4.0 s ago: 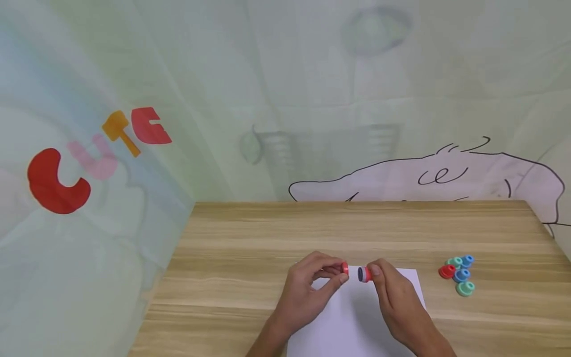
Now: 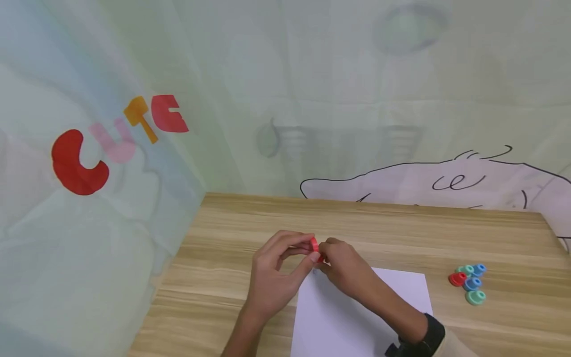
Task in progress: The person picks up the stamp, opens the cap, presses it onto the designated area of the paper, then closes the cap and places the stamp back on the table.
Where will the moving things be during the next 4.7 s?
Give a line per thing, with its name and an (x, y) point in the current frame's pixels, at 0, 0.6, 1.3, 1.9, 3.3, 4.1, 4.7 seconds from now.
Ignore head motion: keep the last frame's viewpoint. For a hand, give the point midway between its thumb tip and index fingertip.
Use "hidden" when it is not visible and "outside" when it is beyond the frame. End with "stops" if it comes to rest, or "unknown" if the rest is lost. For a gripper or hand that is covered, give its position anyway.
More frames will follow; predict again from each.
small red stamp: (321, 259) (336, 252) (354, 252) (353, 256) (352, 259) (346, 270) (324, 255)
red stamp cap: (314, 244) (318, 246) (331, 253) (339, 258) (342, 262) hidden hidden
left hand: (305, 247) (308, 247) (321, 253) (330, 257) (333, 261) (334, 269) (312, 255)
right hand: (304, 262) (321, 254) (344, 249) (344, 254) (341, 250) (335, 257) (338, 254)

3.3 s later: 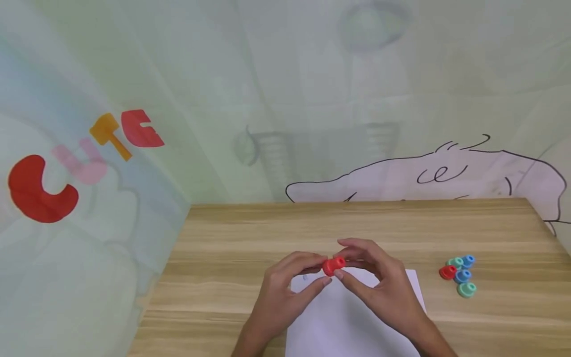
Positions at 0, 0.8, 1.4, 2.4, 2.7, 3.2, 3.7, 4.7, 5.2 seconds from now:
small red stamp: (335, 265) (329, 277) (306, 263) (241, 241) (234, 244) (232, 245) stops
left hand: (318, 268) (319, 276) (296, 263) (232, 236) (223, 239) (222, 239) (221, 239) (239, 238) (254, 248)
right hand: (325, 256) (320, 263) (323, 260) (353, 261) (360, 262) (361, 261) (365, 259) (419, 253) (438, 262)

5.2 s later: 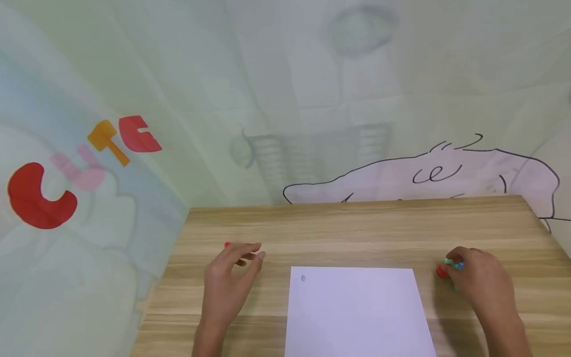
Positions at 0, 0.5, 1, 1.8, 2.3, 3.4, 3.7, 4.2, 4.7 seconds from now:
red stamp with white rim: (443, 271) (442, 270) (441, 270) (403, 265) (352, 260) (332, 252) (333, 253) stops
red stamp cap: hidden hidden hidden (396, 262) (347, 256) (327, 252) (328, 252) (334, 259) (332, 256)
left hand: (252, 250) (255, 252) (256, 254) (265, 252) (296, 251) (317, 247) (319, 251) (325, 258) (326, 257)
right hand: (434, 260) (428, 265) (428, 265) (391, 261) (351, 253) (331, 251) (332, 251) (330, 258) (328, 253)

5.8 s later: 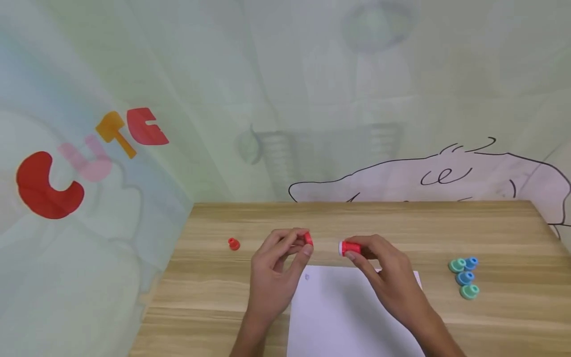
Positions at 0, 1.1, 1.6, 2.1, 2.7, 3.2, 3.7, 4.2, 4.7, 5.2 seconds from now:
red stamp with white rim: (350, 248) (324, 266) (322, 271) (319, 275) (318, 275) (325, 270) (343, 251) (343, 250) (340, 254) (338, 257)
red stamp cap: (309, 239) (301, 236) (303, 238) (303, 240) (306, 239) (303, 239) (314, 245) (325, 250) (330, 253) (329, 255)
left hand: (300, 240) (293, 238) (295, 240) (294, 240) (297, 240) (294, 241) (306, 245) (315, 249) (319, 252) (320, 254)
right hand: (334, 248) (311, 268) (309, 271) (306, 275) (309, 277) (312, 272) (328, 250) (332, 249) (329, 254) (328, 258)

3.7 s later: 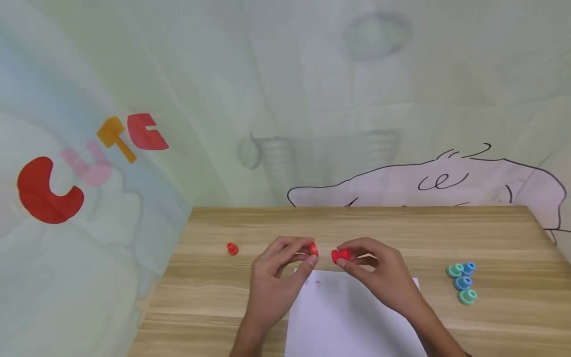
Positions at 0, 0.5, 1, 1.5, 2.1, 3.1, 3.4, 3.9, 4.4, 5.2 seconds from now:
red stamp with white rim: (342, 256) (342, 255) (339, 259) (337, 261) (334, 264) (335, 263) (332, 262) (326, 264) (272, 243) (244, 246)
red stamp cap: (313, 250) (324, 255) (328, 258) (327, 260) (326, 260) hidden hidden hidden hidden hidden
left hand: (304, 250) (314, 254) (318, 256) (319, 258) (317, 263) (322, 262) (316, 260) (316, 262) (262, 240) (234, 240)
right hand: (326, 255) (331, 254) (328, 259) (326, 263) (327, 267) (329, 261) (324, 259) (319, 260) (326, 254) (327, 254)

